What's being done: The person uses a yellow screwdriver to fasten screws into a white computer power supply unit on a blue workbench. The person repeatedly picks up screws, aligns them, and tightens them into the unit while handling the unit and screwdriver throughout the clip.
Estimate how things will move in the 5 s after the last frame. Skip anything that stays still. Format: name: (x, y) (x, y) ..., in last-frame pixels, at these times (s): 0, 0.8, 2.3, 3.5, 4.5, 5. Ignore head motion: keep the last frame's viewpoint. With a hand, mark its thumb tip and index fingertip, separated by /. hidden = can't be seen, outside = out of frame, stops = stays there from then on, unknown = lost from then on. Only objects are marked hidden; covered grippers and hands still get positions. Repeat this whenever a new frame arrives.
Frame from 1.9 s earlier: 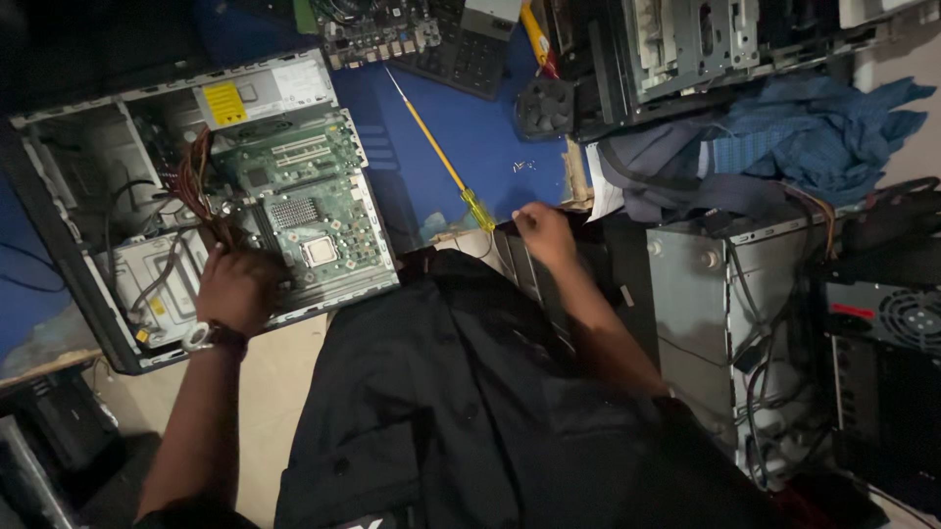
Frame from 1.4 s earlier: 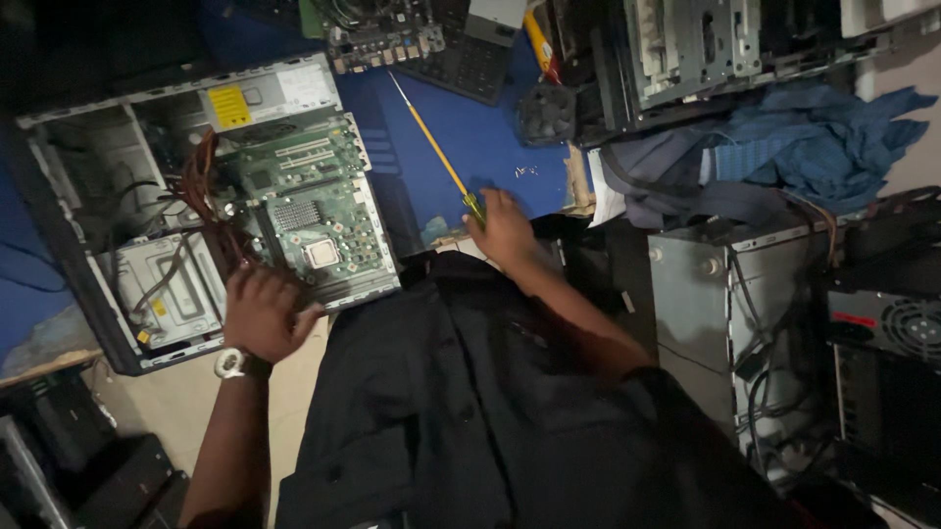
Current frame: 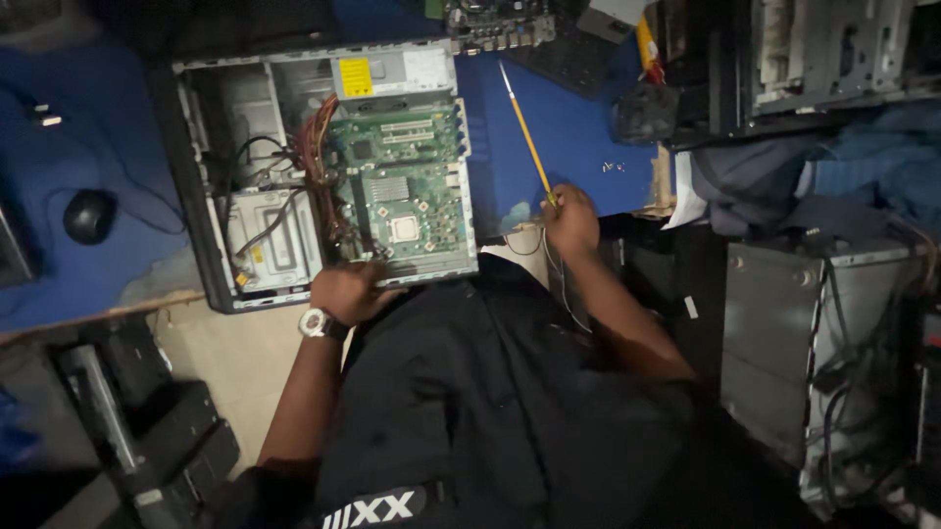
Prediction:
open desktop computer case: (324, 175) (284, 186) (258, 176) stops
long yellow screwdriver: (531, 147) (562, 129) (583, 117) (583, 117) (564, 127) (589, 188)
white power supply unit: (615, 15) (615, 15) outside (580, 193) (517, 185) (532, 177)
left hand: (401, 291)/(382, 270) (345, 310)/(331, 287) (391, 228)/(381, 216) (552, 206)/(553, 157) (500, 210)/(481, 156) (529, 213)/(520, 162)
right hand: (546, 204)/(555, 196) (577, 177)/(594, 153) (624, 37)/(634, 19) (599, 226)/(581, 172) (582, 202)/(594, 189) (592, 252)/(600, 234)

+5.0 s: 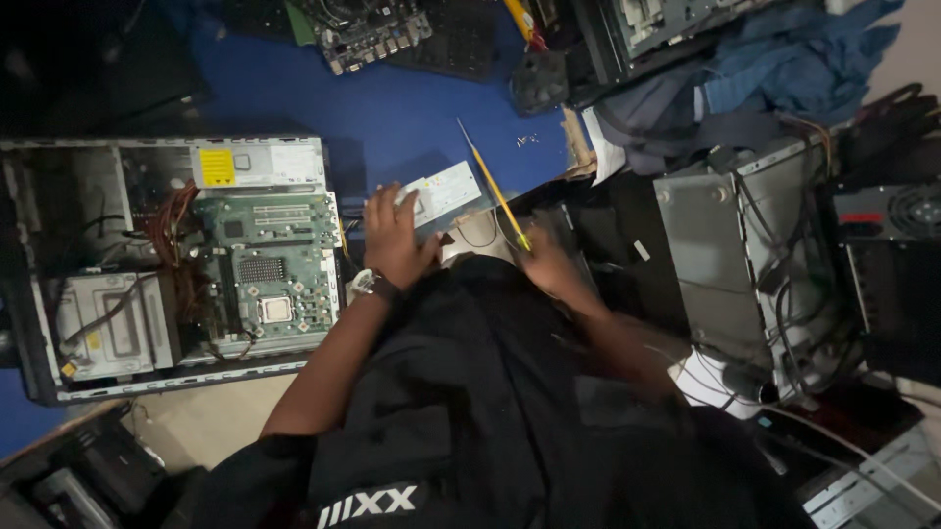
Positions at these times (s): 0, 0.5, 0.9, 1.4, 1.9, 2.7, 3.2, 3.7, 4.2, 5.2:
long yellow screwdriver: (497, 193) (584, 202) (654, 185) (659, 182) (665, 173) (540, 209) (520, 238) (517, 245) (519, 246) (571, 195)
small silver screw: hidden hidden hidden hidden hidden (438, 196) (416, 198) (420, 200) (417, 208) (439, 189)
left hand: (437, 235)/(411, 189) (516, 181)/(520, 170) (558, 146)/(560, 143) (552, 142)/(550, 141) (587, 161)/(579, 158) (435, 196)/(436, 190) (409, 198)/(416, 191) (413, 198)/(419, 193) (413, 211)/(419, 200) (403, 198)/(410, 177)
right hand: (524, 251)/(528, 231) (591, 272)/(582, 268) (650, 250)/(641, 244) (654, 250)/(647, 243) (663, 244)/(654, 237) (593, 258)/(584, 249) (585, 275)/(578, 260) (581, 286)/(570, 278) (588, 280)/(581, 271) (661, 205)/(677, 187)

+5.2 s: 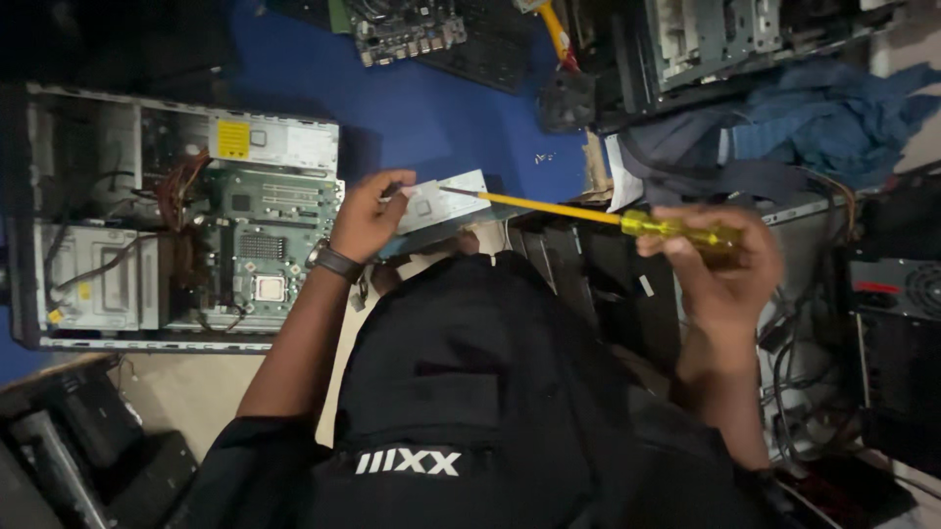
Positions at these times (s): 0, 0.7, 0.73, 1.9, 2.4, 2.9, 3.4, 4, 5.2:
long yellow screwdriver: (573, 213) (554, 175) (552, 175) (537, 182) (536, 175) (533, 180) (534, 175) (612, 174) (621, 244)
white power supply unit: (440, 206) (430, 210) (430, 210) (430, 203) (430, 203) (429, 200) (449, 187) (459, 187) (409, 203)
left hand: (408, 192)/(419, 172) (517, 189)/(528, 170) (516, 188)/(526, 171) (513, 194)/(528, 178) (515, 180)/(532, 161) (530, 180)/(531, 170) (442, 218)/(430, 168) (458, 220)/(439, 157) (538, 158)/(541, 152)
right hand: (670, 236)/(689, 220) (551, 187)/(580, 143) (549, 187)/(578, 144) (519, 190)/(570, 174) (539, 190)/(565, 156) (563, 188)/(559, 173) (584, 192)/(591, 191) (666, 180)/(703, 213) (649, 301)/(643, 323)

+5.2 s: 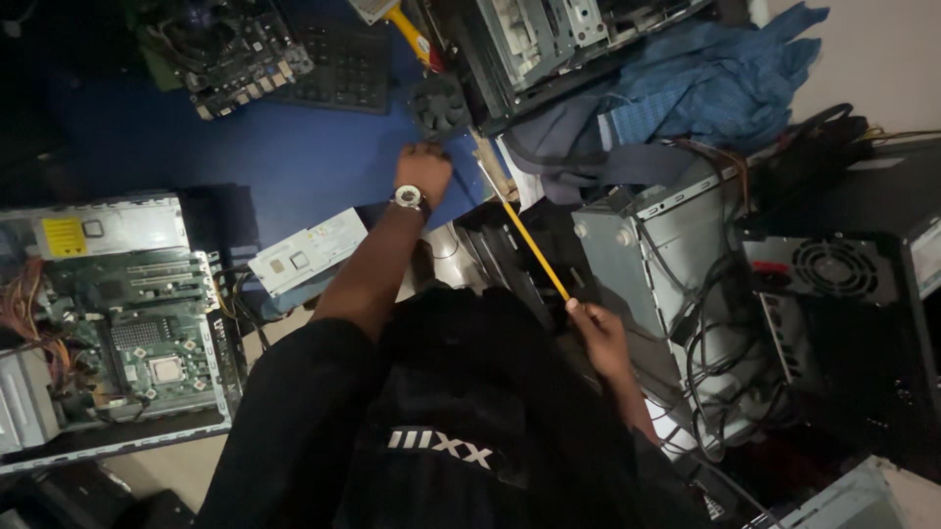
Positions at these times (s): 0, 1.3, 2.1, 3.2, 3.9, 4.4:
long yellow screwdriver: (535, 250) (379, 270) (315, 316) (78, 439) (62, 414) (39, 431)
small silver screw: hidden (236, 245) (162, 320) (144, 380) (34, 443) (14, 458)
left hand: (438, 172)/(442, 164) (230, 258)/(222, 247) (150, 329)/(150, 316) (204, 331)/(220, 314) (210, 317)/(228, 293) (222, 325)/(216, 285)
right hand: (572, 305)/(573, 327) (453, 302)/(468, 318) (386, 341)/(401, 348) (115, 429)/(94, 407) (74, 409)/(60, 379) (47, 427)/(29, 391)

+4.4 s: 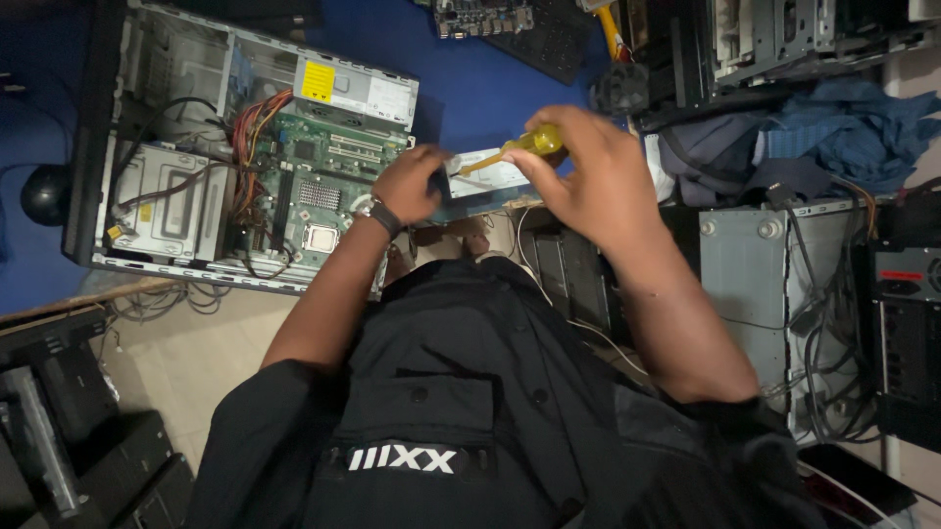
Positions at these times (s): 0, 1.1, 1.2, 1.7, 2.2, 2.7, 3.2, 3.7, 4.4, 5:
long yellow screwdriver: (500, 157) (489, 165) (487, 162) (481, 165) (482, 163) (488, 159) (480, 157) (483, 159) (479, 166) (535, 163)
white power supply unit: (485, 178) (489, 177) (490, 177) (492, 173) (494, 173) (504, 170) stops
small silver screw: (453, 175) (440, 178) (438, 179) (433, 180) (434, 182) (432, 182) (429, 182) (432, 182) (429, 180) hidden
left hand: (436, 195)/(450, 157) (455, 198)/(449, 161) stops
right hand: (508, 157)/(539, 116) (528, 166)/(532, 154) (517, 168)/(545, 149) (531, 163)/(539, 161) (507, 158)/(532, 157) (517, 161)/(525, 114) (512, 137)/(508, 127) (515, 158)/(518, 139) (532, 164)/(534, 163) (577, 179)/(601, 168)

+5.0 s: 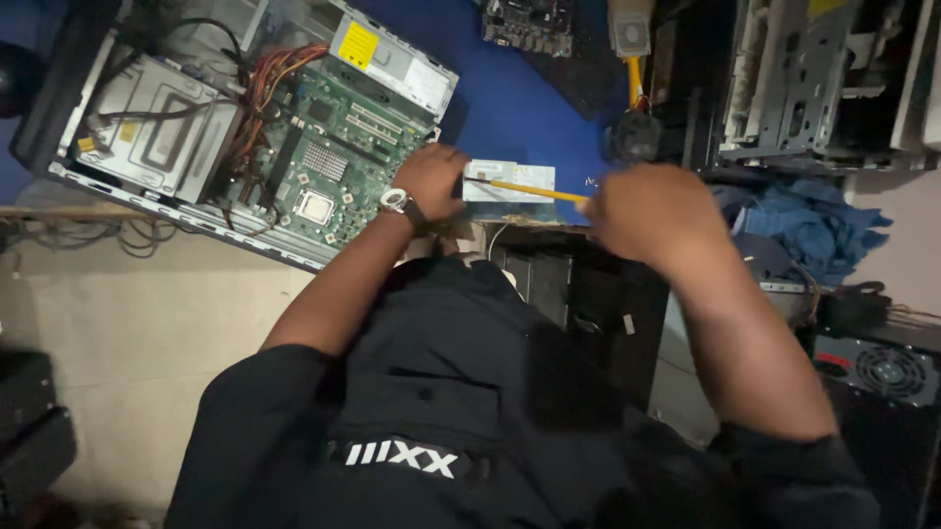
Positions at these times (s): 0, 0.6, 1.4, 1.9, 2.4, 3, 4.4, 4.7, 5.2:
long yellow screwdriver: (559, 195) (538, 197) (540, 145) (578, 196) (600, 273) (594, 275) (532, 236) stops
white power supply unit: (504, 187) (478, 186) (470, 177) stops
left hand: (459, 202)/(466, 162) (446, 209)/(442, 163) (436, 193)/(446, 180) (518, 198)/(534, 178) (562, 199)/(561, 196) (556, 197)/(554, 196) (488, 143)/(490, 132) (478, 145)/(482, 135) (474, 149)/(480, 140)
right hand: (595, 222)/(618, 217) (545, 252)/(547, 249) (526, 206)/(522, 197) (558, 251)/(552, 253) (583, 312)/(577, 311) (580, 314)/(572, 315) (551, 296)/(548, 287) (542, 294)/(541, 284) (550, 298)/(552, 287)

